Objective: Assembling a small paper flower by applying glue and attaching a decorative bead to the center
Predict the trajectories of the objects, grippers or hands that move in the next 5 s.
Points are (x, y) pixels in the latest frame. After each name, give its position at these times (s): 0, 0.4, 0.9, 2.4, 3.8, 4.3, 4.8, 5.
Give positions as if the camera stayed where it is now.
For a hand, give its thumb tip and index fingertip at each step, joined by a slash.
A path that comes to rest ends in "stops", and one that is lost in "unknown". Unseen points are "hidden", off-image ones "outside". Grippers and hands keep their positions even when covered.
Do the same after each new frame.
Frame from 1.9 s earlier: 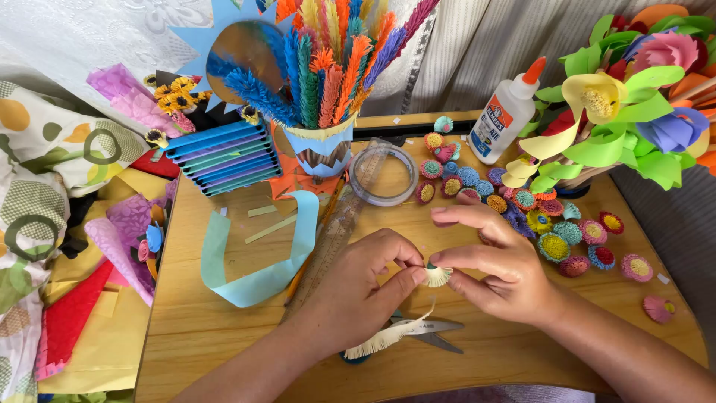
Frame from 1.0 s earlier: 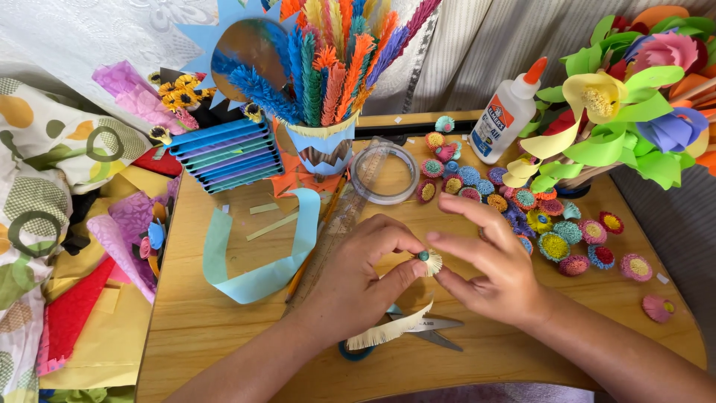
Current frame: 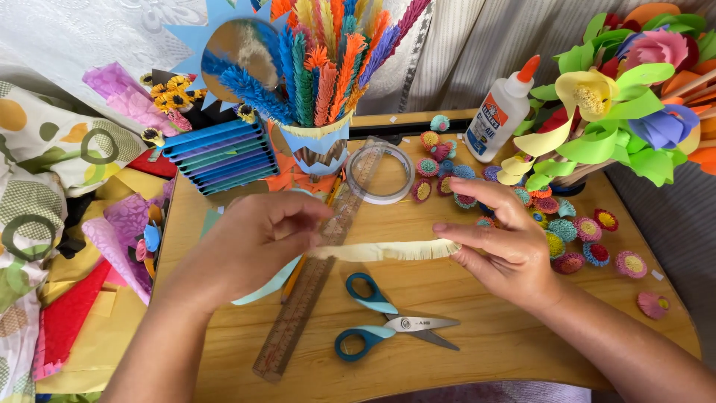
cream fringed paper strip flower with teal center: (408, 250) (426, 272) (428, 270) (431, 272) (422, 269) (426, 279) (433, 281) (408, 249)
left hand: (315, 237)/(332, 221) (416, 272)/(424, 260) (422, 271)/(415, 272) (425, 270)/(434, 267) (412, 267)/(408, 270) (416, 272)/(405, 275) (426, 277)/(439, 272) (398, 245)/(409, 244)
right hand: (453, 241)/(439, 228) (435, 265)/(419, 256) (436, 260)/(421, 254) (432, 285)/(432, 200) (432, 263)/(422, 256) (436, 277)/(422, 267) (433, 280)/(428, 206) (427, 285)/(438, 198)

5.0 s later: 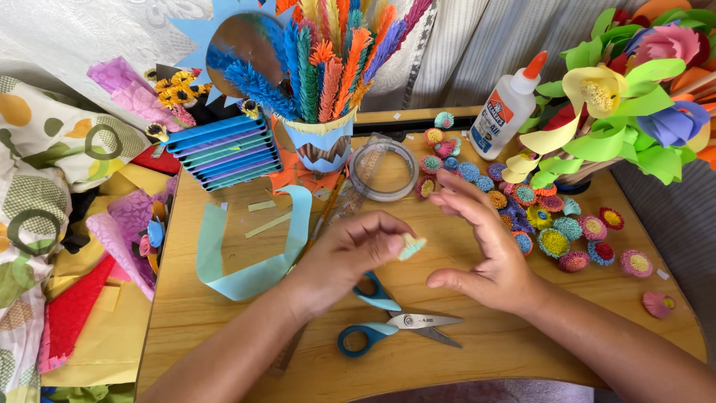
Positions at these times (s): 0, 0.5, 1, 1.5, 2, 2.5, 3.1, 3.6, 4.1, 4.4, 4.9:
cream fringed paper strip flower with teal center: (411, 246) (416, 251) (432, 271) (431, 259) (429, 265) (434, 273) (430, 268) (428, 273) (428, 268) (426, 271) (428, 289)
left hand: (401, 242)/(412, 241) (412, 247)/(408, 245) (427, 269)/(423, 258) (419, 258)/(408, 262) (415, 259)/(405, 263) (424, 269)/(432, 244) (426, 269)/(425, 259) (424, 264)/(421, 261) (421, 268)/(410, 269) (414, 268)/(406, 271) (418, 281)/(411, 279)
right hand: (430, 282)/(441, 195) (429, 266)/(434, 217) (434, 263)/(425, 257) (444, 246)/(428, 245) (441, 254)/(426, 254) (442, 275)/(429, 238) (432, 272)/(437, 234) (432, 267)/(423, 258) (439, 259)/(429, 256) (438, 263)/(429, 259) (445, 290)/(429, 277)

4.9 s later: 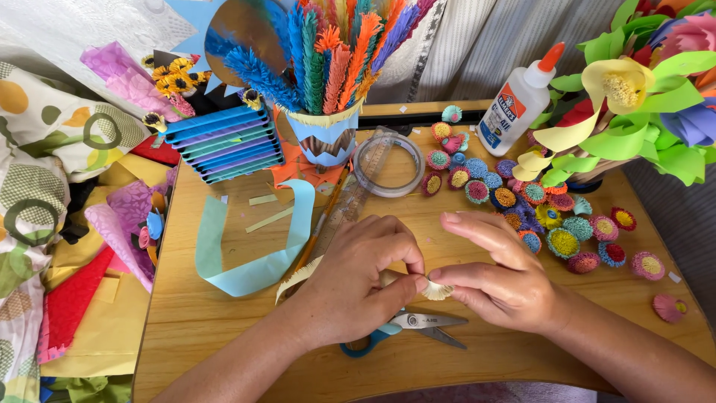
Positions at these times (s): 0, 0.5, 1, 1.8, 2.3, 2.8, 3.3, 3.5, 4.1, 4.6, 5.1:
cream fringed paper strip flower with teal center: (435, 290) (437, 277) (432, 280) (426, 271) (428, 273) (435, 273) (437, 283) (438, 288) (430, 284) (431, 272) (431, 274)
left hand: (425, 281)/(418, 279) (434, 279)/(435, 267) (428, 273)/(426, 266) (417, 246)/(406, 272) (430, 284)/(409, 277) (428, 269)/(422, 275) (428, 275)/(419, 282) (433, 282)/(432, 266) (433, 283)/(417, 273) (424, 278)/(414, 270) (417, 273)/(408, 276)
right hand: (452, 290)/(436, 277) (446, 280)/(449, 227) (437, 272)/(426, 264) (449, 260)/(434, 255) (444, 262)/(431, 259) (444, 261)/(431, 258) (446, 277)/(434, 269) (449, 289)/(431, 273) (442, 278)/(427, 262) (446, 263)/(432, 257) (448, 266)/(435, 258)

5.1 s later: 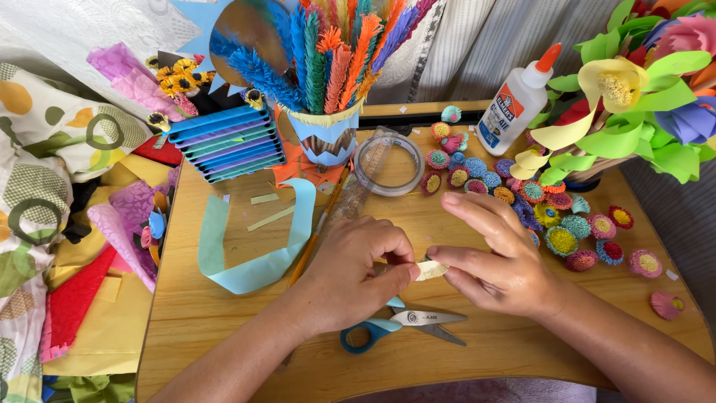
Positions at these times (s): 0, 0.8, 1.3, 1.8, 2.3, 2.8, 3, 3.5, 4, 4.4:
cream fringed paper strip flower with teal center: (430, 270) (440, 277) (436, 264) (423, 258) (423, 257) (429, 266) (432, 263) (431, 265) (438, 283) (444, 286)
left hand: (416, 269)/(407, 273) (427, 272)/(419, 269) (431, 265)/(436, 255) (422, 259)/(414, 252) (422, 260)/(414, 253) (428, 266)/(419, 257) (424, 263)/(413, 267) (419, 261)/(407, 267) (428, 274)/(412, 275) (430, 281)/(452, 273)
right hand: (446, 262)/(434, 255) (449, 269)/(434, 263) (443, 263)/(450, 203) (441, 268)/(437, 265) (435, 264)/(437, 245) (438, 256)/(425, 251) (445, 249)/(431, 248) (447, 254)/(432, 252) (449, 279)/(432, 271) (440, 274)/(436, 200)

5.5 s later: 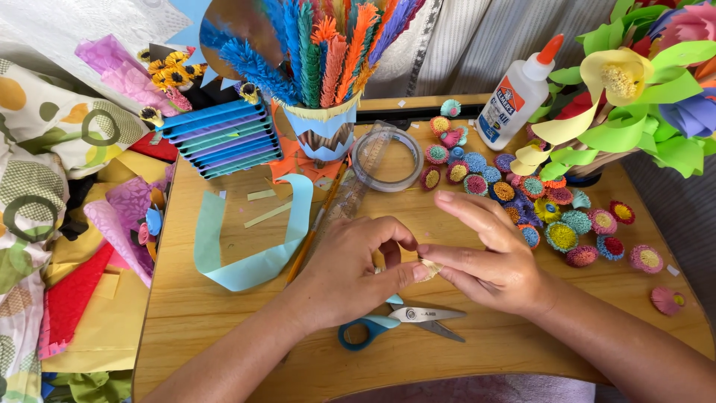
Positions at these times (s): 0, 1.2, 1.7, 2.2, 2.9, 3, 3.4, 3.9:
left hand: (427, 270)/(416, 255) (424, 254)/(410, 261) (420, 257)/(405, 266) (430, 270)/(427, 249) (425, 267)/(429, 258) (422, 261)/(425, 254) (421, 256)/(425, 255) (430, 265)/(428, 248)
right hand: (436, 260)/(423, 252) (441, 248)/(431, 244) (446, 260)/(432, 254) (448, 271)/(429, 259) (443, 269)/(429, 230) (441, 258)/(427, 238) (438, 260)/(423, 248) (438, 260)/(427, 256)

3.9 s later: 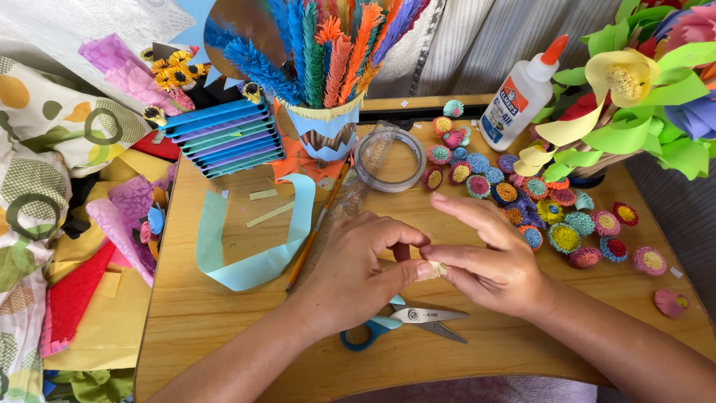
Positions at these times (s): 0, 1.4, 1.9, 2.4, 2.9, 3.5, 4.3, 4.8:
left hand: (432, 265)/(429, 248) (429, 278)/(421, 260) (425, 264)/(425, 253) (428, 268)/(420, 261) (421, 267)/(415, 263) (415, 261)/(411, 264) (428, 279)/(438, 255) (428, 275)/(426, 262)
right hand: (439, 260)/(429, 256) (446, 268)/(426, 254) (434, 262)/(437, 211) (439, 264)/(424, 256) (441, 253)/(428, 248) (437, 257)/(426, 251) (452, 277)/(440, 242) (440, 271)/(438, 225)

